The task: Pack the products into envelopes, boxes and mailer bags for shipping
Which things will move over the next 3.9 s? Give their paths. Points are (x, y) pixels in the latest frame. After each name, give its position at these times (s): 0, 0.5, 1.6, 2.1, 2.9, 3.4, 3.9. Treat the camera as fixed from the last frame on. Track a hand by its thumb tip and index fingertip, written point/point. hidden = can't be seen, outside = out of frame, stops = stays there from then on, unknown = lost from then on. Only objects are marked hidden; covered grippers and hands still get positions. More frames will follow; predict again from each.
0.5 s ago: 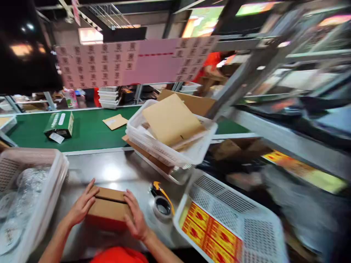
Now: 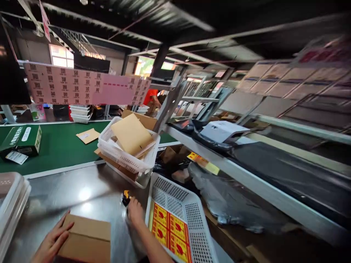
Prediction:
small cardboard box: (87, 240) (90, 238) (76, 253) (73, 249) (74, 250) (79, 244) (94, 235)
yellow tape dispenser: (127, 201) (119, 208) (75, 241) (79, 240) (76, 237) (76, 228) outside
left hand: (68, 230)/(73, 222) (70, 228)/(76, 220) (72, 224)/(71, 235) (48, 217)/(49, 225) (68, 216)/(70, 225) (81, 201)/(78, 218) (83, 202)/(77, 221)
right hand: (131, 206)/(132, 199) (126, 213)/(122, 199) (100, 255)/(85, 238) (101, 250)/(87, 235) (99, 245)/(85, 233) (93, 249)/(86, 230) outside

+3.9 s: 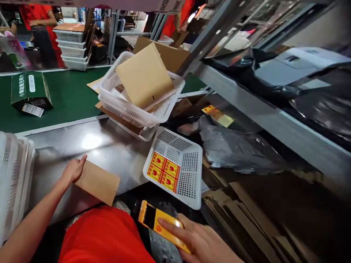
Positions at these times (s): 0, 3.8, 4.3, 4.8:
small cardboard box: (98, 181) (105, 160) stops
yellow tape dispenser: (162, 228) hidden (125, 145) (125, 145)
bubble wrap pouch: hidden hidden (78, 182) (67, 192)
round white-lidded tin: hidden outside (62, 192) (102, 197)
round white-lidded tin: hidden outside (56, 198) (95, 198)
right hand: (183, 244)/(160, 223) outside unknown

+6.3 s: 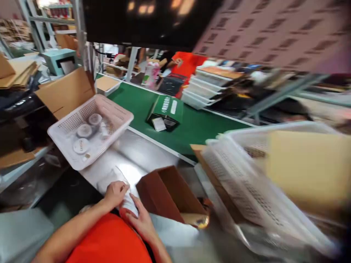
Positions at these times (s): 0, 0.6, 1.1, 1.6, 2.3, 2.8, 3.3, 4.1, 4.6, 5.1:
bubble wrap pouch: (116, 186) (130, 194) (128, 189) (122, 185) (134, 197) (134, 199) (132, 193) (131, 187) (131, 185) (135, 186)
round white-lidded tin: (129, 205) (141, 209) (136, 206) (137, 204) (139, 203) (136, 198) (132, 191) hidden hidden hidden
round white-lidded tin: (126, 201) (141, 195) (130, 190) (122, 186) hidden hidden hidden hidden hidden hidden
round white-lidded tin: (84, 131) (84, 131) (84, 131) (84, 131) (84, 131) (84, 131) (84, 131) (84, 131) (85, 131) (141, 165)
left hand: (128, 186)/(129, 193) (137, 192)/(140, 194) (135, 182)/(133, 185) (122, 176)/(123, 177) (129, 190)/(128, 196) (128, 195)/(132, 197) (124, 188)/(127, 191) (131, 185)/(132, 186) (129, 185)/(133, 180) (131, 178)/(132, 181)
right hand: (128, 213)/(129, 194) (145, 206)/(145, 194) (140, 211)/(134, 193) (132, 204)/(127, 198) (147, 217)/(139, 200) (140, 206)/(140, 194) (130, 205)/(133, 199) (136, 184)/(133, 175) (82, 127)/(84, 127) (138, 165)/(139, 162)

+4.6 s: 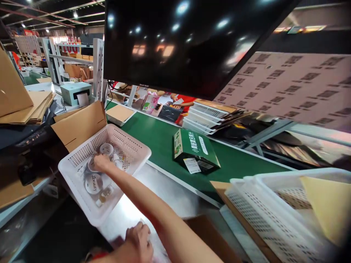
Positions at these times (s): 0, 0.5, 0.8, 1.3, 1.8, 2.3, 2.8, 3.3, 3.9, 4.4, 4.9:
bubble wrap pouch: (151, 245) (158, 249) (158, 262) (151, 254) (145, 243) (150, 242) (150, 242) (149, 241) (144, 240) (148, 239) (146, 237)
round white-lidded tin: (94, 164) (169, 223) (162, 253) (151, 246) (144, 240) hidden hidden hidden hidden hidden hidden
round white-lidded tin: (94, 183) (94, 183) (94, 183) (94, 183) (94, 183) (94, 183) (93, 185) (155, 238) (143, 236) (145, 240) (145, 243)
left hand: (148, 245)/(152, 236) (151, 234)/(152, 239) (155, 229)/(154, 239) (151, 230)/(150, 238) (137, 223)/(137, 230) (137, 231)/(140, 235) unknown
right hand: (91, 161)/(94, 161) (168, 226)/(166, 219) outside/(167, 248) (156, 261)/(155, 254) (161, 262)/(155, 250) (169, 250)/(166, 255) (91, 182)/(91, 178) (164, 246)/(158, 233) (147, 237)/(140, 226) (145, 219)/(144, 216) (104, 151)/(109, 145)

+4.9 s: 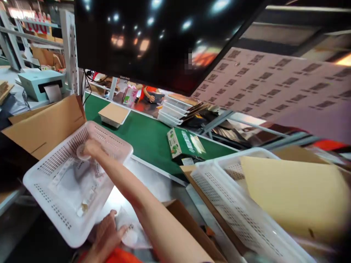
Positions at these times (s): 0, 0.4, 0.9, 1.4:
bubble wrap pouch: (131, 230) (131, 242) (129, 243) (132, 231)
round white-lidded tin: (84, 151) (134, 222) (123, 232) (130, 221)
left hand: (122, 225)/(116, 211) (121, 231)/(121, 225) (124, 224)/(125, 223) (118, 218)/(119, 222)
right hand: (82, 152)/(88, 145) (142, 227)/(140, 218) (134, 230)/(134, 228) (151, 237)/(144, 238)

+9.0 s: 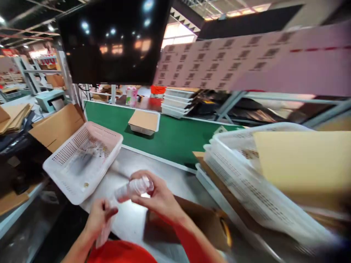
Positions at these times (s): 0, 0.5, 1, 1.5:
small white bottle: (133, 189) (167, 225) (143, 220) (139, 212)
small clear bubble bag: hidden (146, 214) (131, 203) (126, 220)
right hand: (127, 192)/(130, 178) (160, 225)/(164, 217) (136, 231)/(136, 215) (140, 219)/(138, 207)

